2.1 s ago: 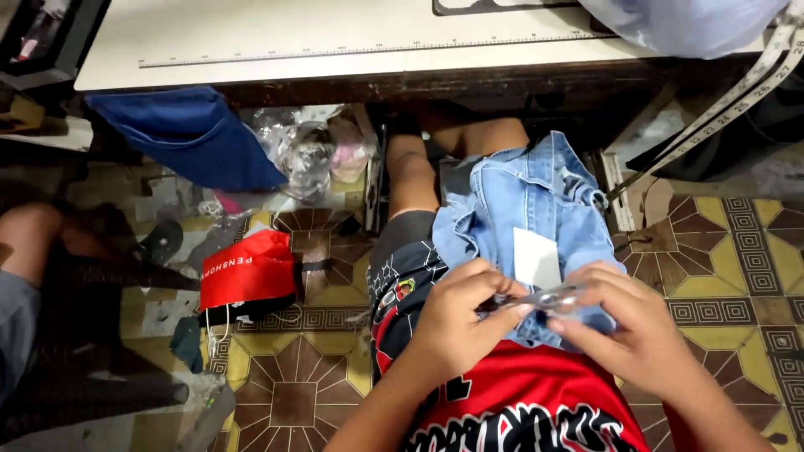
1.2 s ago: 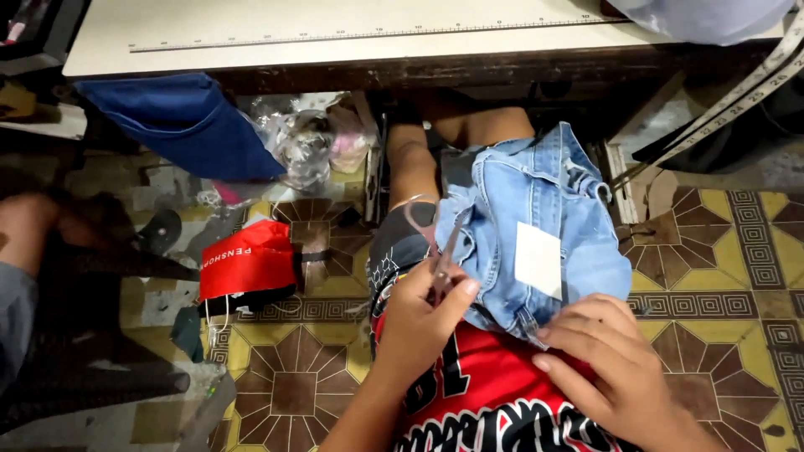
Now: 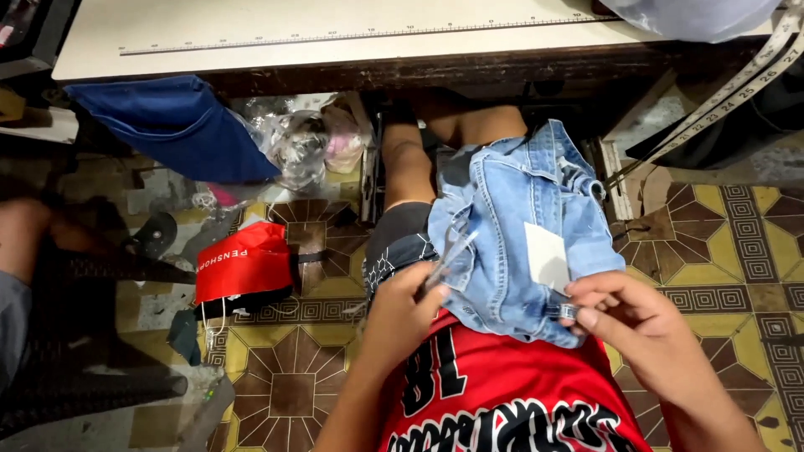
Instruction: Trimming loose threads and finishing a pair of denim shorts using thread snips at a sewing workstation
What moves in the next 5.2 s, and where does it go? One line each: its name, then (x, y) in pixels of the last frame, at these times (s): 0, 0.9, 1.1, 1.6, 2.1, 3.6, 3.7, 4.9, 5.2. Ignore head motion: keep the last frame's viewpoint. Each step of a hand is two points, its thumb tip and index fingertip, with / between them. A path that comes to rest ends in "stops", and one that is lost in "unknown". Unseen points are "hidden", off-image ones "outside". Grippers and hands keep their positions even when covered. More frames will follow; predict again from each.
metal scissors: (436, 275) (436, 268) (440, 270) (421, 266) (453, 295) (480, 219) (479, 222) (484, 229) (488, 221)
left hand: (447, 292)/(434, 305) (447, 290)/(442, 296) (452, 294)/(443, 304) (439, 287)/(437, 277) (476, 317)/(458, 312) (505, 225)/(510, 237) (512, 218)/(506, 231) (519, 239)/(498, 258) (523, 230)/(494, 248)
right hand: (582, 318)/(569, 291) (560, 327)/(553, 308) (579, 318)/(564, 297) (625, 301)/(564, 289) (572, 194)/(581, 177) (548, 219)/(549, 210) (552, 219)/(556, 209) (544, 257)/(540, 246) (548, 256)/(551, 263)

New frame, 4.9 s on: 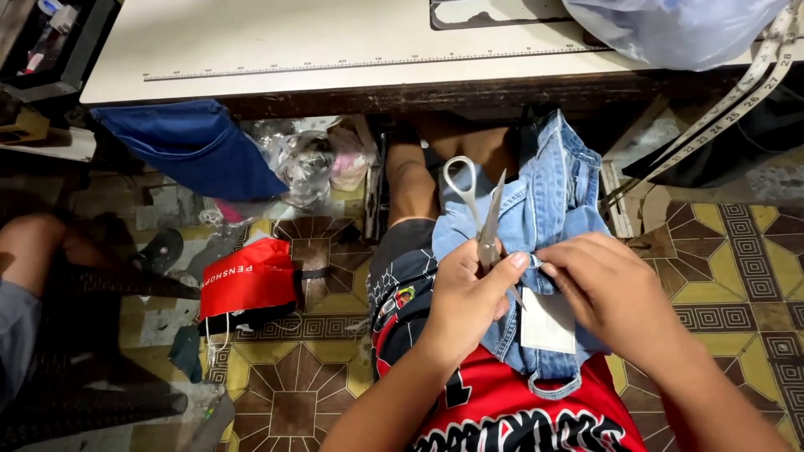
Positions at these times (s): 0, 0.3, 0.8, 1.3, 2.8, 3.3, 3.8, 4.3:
metal scissors: (486, 244) (491, 235) (515, 292) (509, 295) (516, 281) (510, 276) (509, 270) (481, 239)
left hand: (520, 253)/(501, 272) (524, 244)/(496, 262) (519, 309)/(539, 315) (512, 319)/(512, 314) (517, 312)/(506, 310) (513, 305)/(501, 303) (511, 298)/(500, 293) (512, 255)/(488, 254)
right hand: (545, 270)/(540, 260) (548, 269)/(552, 276) (556, 267)/(545, 265) (548, 278)/(542, 278) (541, 276)/(541, 269) (535, 273)/(533, 266) (535, 265)/(530, 260) (539, 273)/(534, 268)

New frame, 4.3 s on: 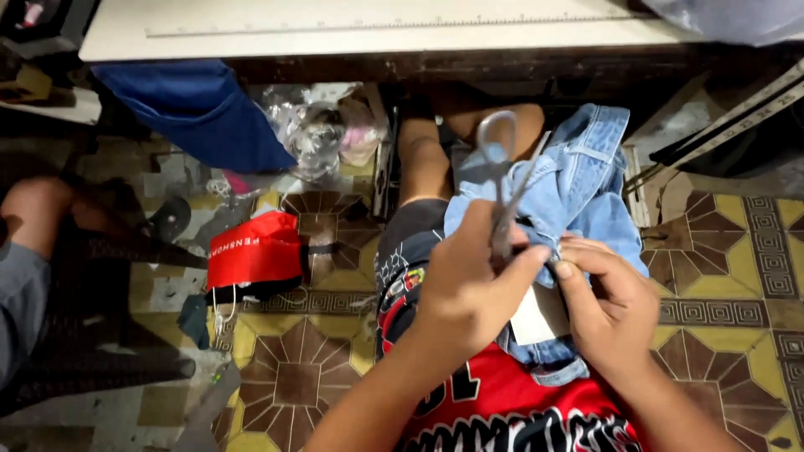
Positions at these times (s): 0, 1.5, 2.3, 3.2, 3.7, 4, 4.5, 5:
metal scissors: (502, 226) (513, 229) (531, 233) (519, 231) (510, 229) (517, 231) (528, 238) (535, 241)
left hand: (536, 244)/(510, 242) (543, 249)/(528, 244) (558, 258)/(541, 247) (553, 258)/(531, 250) (547, 253)/(526, 247) (541, 265)/(522, 254) (546, 269)/(523, 257) (552, 271)/(532, 257)
right hand: (561, 264)/(556, 259) (573, 255)/(568, 269) (570, 265)/(572, 272) (561, 277)/(563, 276) (567, 263)/(563, 282) (564, 273)/(557, 275) (557, 283)/(552, 282) (563, 283)/(559, 291)

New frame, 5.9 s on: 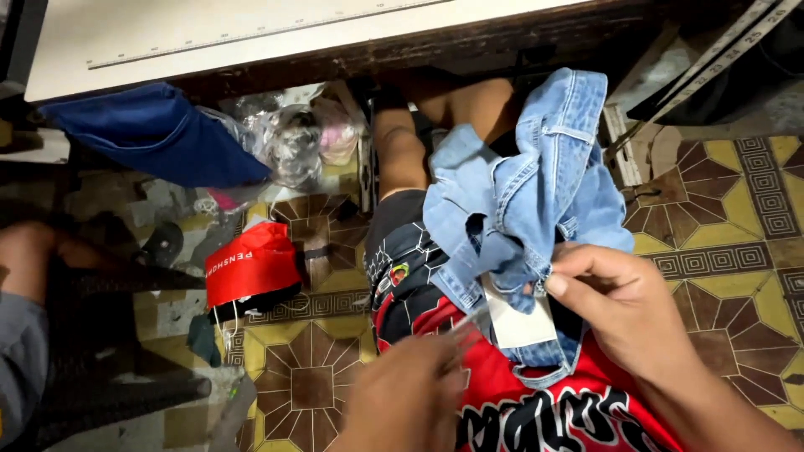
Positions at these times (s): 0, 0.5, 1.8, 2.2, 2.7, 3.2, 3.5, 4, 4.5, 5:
metal scissors: (462, 326) (511, 304) (501, 268) (485, 234) (508, 243) (495, 245) (524, 259) (504, 251) (486, 271) (529, 328)
left hand: (433, 366)/(450, 360) (496, 335)/(486, 329) (497, 305)/(484, 300) (522, 258)/(516, 287) (531, 263)/(523, 265) (521, 257)/(514, 284) (529, 278)/(517, 280) (528, 275)/(513, 284) (501, 301)/(502, 308) (505, 364)/(493, 362)
right hand: (548, 284)/(537, 293) (550, 281)/(555, 297) (532, 270)/(528, 275) (540, 270)/(532, 276) (553, 264)/(552, 281) (560, 263)/(553, 283) (549, 273)/(543, 286) (550, 284)/(555, 294) (566, 296)/(552, 303) (566, 305)/(550, 303)

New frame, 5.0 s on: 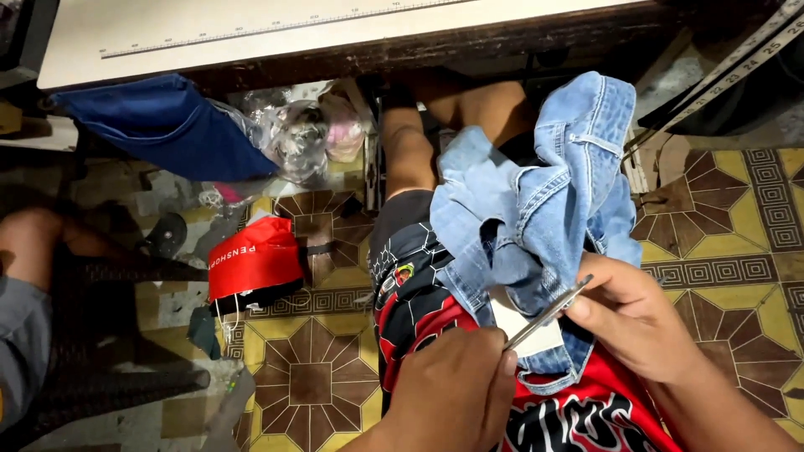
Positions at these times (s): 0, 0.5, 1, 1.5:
metal scissors: (534, 325) (540, 299) (530, 283) (507, 280)
light blue denim shorts: (543, 221) (540, 222) (531, 223) (521, 224)
left hand: (509, 360)/(496, 358) (519, 331)/(497, 341) (507, 318)/(488, 332) (495, 317)/(479, 327)
right hand: (572, 303)/(555, 301) (550, 303)/(540, 307) (534, 294)/(532, 296) (517, 290)/(512, 295)

